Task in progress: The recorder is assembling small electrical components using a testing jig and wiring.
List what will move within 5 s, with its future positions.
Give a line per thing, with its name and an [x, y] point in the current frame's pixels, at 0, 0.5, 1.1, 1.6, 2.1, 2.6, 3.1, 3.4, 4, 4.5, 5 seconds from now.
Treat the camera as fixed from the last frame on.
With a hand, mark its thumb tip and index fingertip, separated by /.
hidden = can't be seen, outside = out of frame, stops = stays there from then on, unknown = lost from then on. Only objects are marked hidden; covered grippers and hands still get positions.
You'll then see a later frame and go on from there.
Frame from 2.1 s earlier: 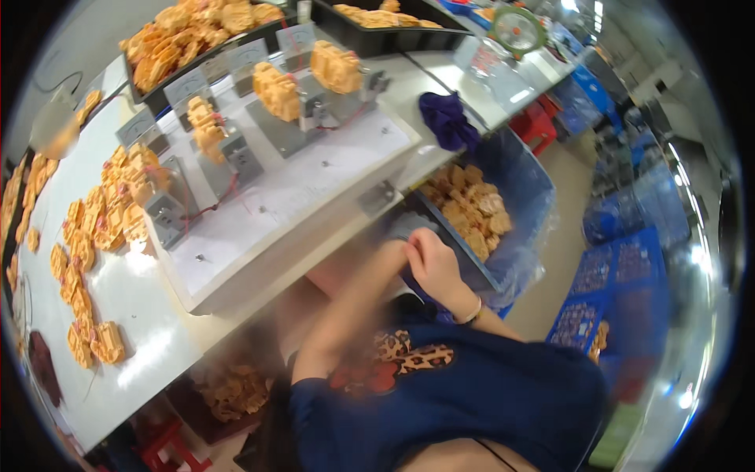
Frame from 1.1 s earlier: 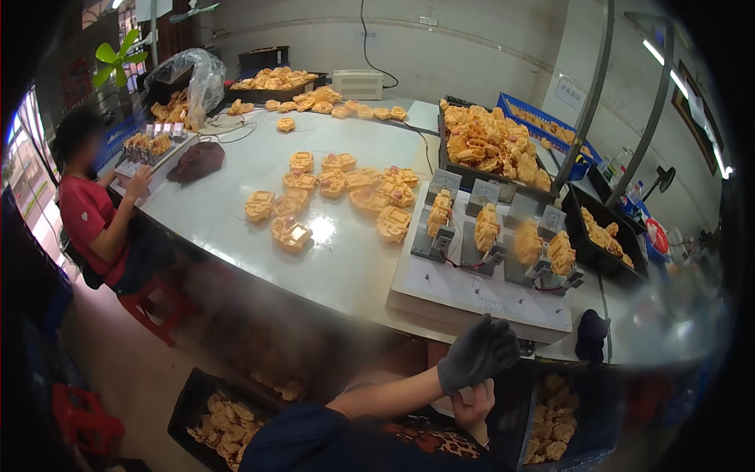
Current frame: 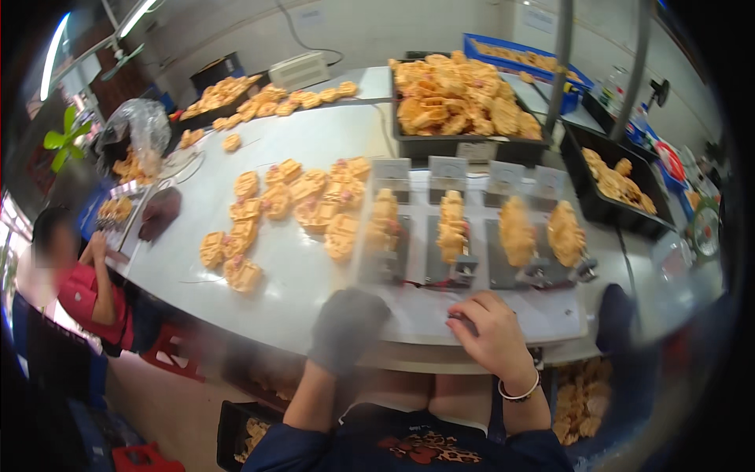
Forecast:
left hand: [383, 313]/[380, 311] [387, 308]/[383, 304] [386, 306]/[380, 304] [385, 305]/[379, 303] [379, 307]/[372, 305] [376, 313]/[369, 307] [454, 319]/[449, 313] [386, 313]/[384, 303] [363, 317]/[362, 315] [360, 317]/[360, 308] [356, 317]/[359, 310]
right hand: [455, 326]/[459, 317] [459, 318]/[467, 307] [514, 314]/[526, 307] [570, 317]/[580, 311] [575, 307]/[578, 309] [572, 313]/[574, 313] [514, 318]/[515, 314] [515, 329]/[520, 318] [459, 324]/[466, 309] stops

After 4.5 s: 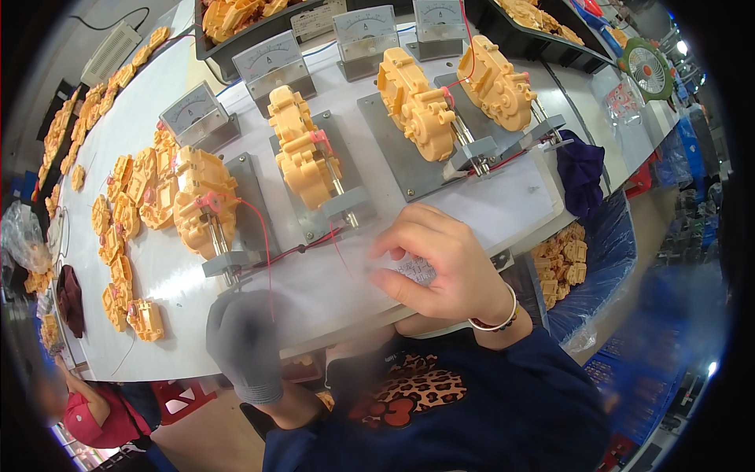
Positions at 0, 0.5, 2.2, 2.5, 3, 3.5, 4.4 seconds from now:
left hand: [263, 308]/[255, 300] [259, 312]/[256, 305] [263, 285]/[261, 288] [273, 288]/[268, 288] [300, 332]/[283, 309] [327, 104]/[297, 142] [299, 329]/[293, 311]
right hand: [381, 277]/[382, 256] [378, 285]/[375, 266] [358, 276]/[362, 261] [360, 267]/[365, 250] [372, 275]/[382, 232] [363, 280]/[373, 206] [370, 278]/[370, 262]

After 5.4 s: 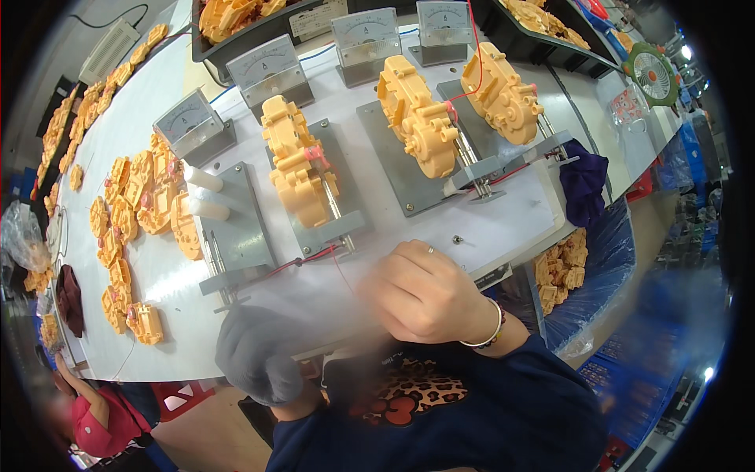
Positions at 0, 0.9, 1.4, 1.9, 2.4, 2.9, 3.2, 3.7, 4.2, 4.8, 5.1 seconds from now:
yellow plastic gearbox: [296, 160] [318, 169] hidden hidden hidden hidden hidden hidden hidden hidden hidden
yellow plastic gearbox: [418, 116] [418, 116] [418, 116] [418, 116] [418, 116] [418, 116] [418, 116] [418, 116] [418, 116] [249, 415] hidden
metal sliding probe plunger: [487, 196] [487, 196] [487, 196] [487, 196] [487, 196] [487, 196] [487, 196] [487, 196] [495, 214] [488, 204] [484, 198]
left hand: [289, 346]/[289, 331] [329, 141]/[290, 113] [297, 429]/[297, 428] [220, 386]/[220, 379] [319, 356]/[297, 343] [313, 323]/[301, 310] [312, 322]/[298, 311] [304, 316]/[294, 306] [408, 183]/[421, 113] [244, 429]/[239, 417] [262, 419]/[255, 416]
right hand: [384, 297]/[373, 287] [377, 308]/[353, 248] [548, 258]/[549, 182] [564, 245]/[560, 211] [475, 227]/[480, 212] [462, 235]/[465, 223] [461, 238]/[462, 238] [462, 236]/[463, 232] [470, 241]/[477, 203] [512, 218]/[540, 152] [569, 193]/[581, 162]

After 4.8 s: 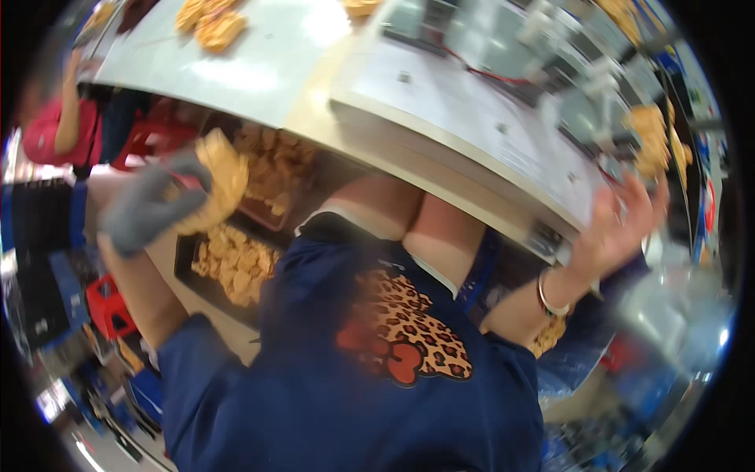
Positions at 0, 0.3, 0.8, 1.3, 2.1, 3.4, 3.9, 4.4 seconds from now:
yellow plastic gearbox: [219, 28] [219, 28] [219, 28] [219, 28] [219, 28] hidden outside outside
left hand: [197, 190]/[201, 178] [203, 219]/[199, 212] [411, 97]/[427, 85] [405, 98]/[422, 85] [469, 101]/[473, 92] outside outside outside
right hand: [610, 196]/[650, 177] [632, 240]/[652, 230] [598, 223]/[604, 219] [599, 220]/[605, 219] [620, 215]/[643, 209] [632, 217]/[662, 216] [396, 79]/[429, 10] [391, 100]/[409, 26]

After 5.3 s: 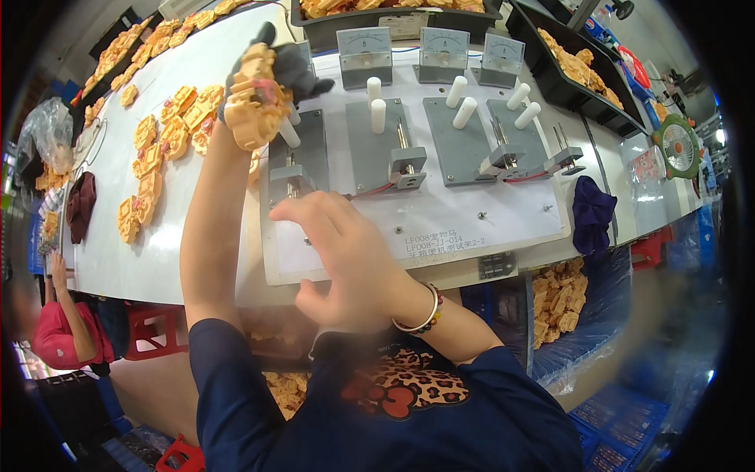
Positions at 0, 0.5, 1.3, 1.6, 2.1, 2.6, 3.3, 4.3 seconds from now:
yellow plastic gearbox: [256, 97] [269, 117] [284, 131] stops
yellow plastic gearbox: [247, 155] [247, 155] [247, 155] [241, 170] [180, 158] [236, 131] [388, 121] [383, 119]
metal sliding probe plunger: [409, 179] [409, 179] [409, 179] [409, 179] [416, 206] [410, 209] [421, 177] [415, 181]
left hand: [255, 47]/[272, 62] [261, 56]/[295, 86] [230, 122]/[230, 113] [249, 182]/[242, 159] [133, 181]/[194, 143] [177, 114]/[242, 107] [383, 78]/[368, 71] [225, 163]/[211, 120]
right hand: [315, 276]/[284, 214] [315, 277]/[284, 216] [381, 274]/[419, 208] [403, 227]/[423, 161] [417, 266]/[413, 201] [414, 262]/[400, 202] [414, 247]/[415, 170] [488, 200]/[511, 155]

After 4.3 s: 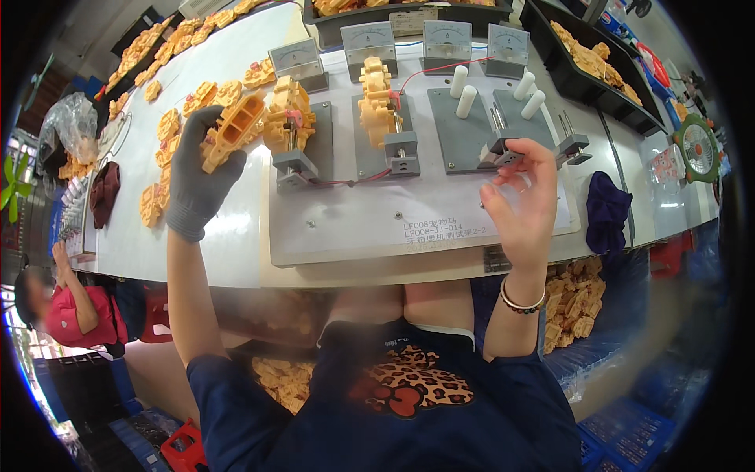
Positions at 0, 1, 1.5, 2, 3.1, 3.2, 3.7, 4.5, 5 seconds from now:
yellow plastic gearbox: [232, 132] [471, 108] [470, 101] stops
yellow plastic gearbox: [258, 96] [258, 96] [258, 96] [195, 112] [524, 62] [527, 61] [538, 117] [539, 102] [539, 102]
metal sliding probe plunger: [508, 158] [510, 180] [507, 157] stops
metal sliding probe plunger: [578, 158] [578, 158] [578, 158] [578, 158] [578, 179] [575, 178] [573, 177] [578, 161] [578, 161]
left hand: [236, 153]/[223, 114] [435, 85]/[477, 70] [244, 105]/[238, 78] [194, 124]/[206, 104] [509, 71]/[532, 51] [513, 75]/[534, 53] [518, 98]/[546, 100] [295, 228]/[292, 218] [390, 220]/[385, 213]
right hand: [488, 189]/[511, 142] [487, 226]/[499, 175] [491, 192]/[548, 134] [562, 184]/[599, 154] [552, 207]/[569, 172] [550, 210]/[566, 170] [554, 204]/[569, 168] [553, 202]/[564, 192] [476, 212]/[495, 198]

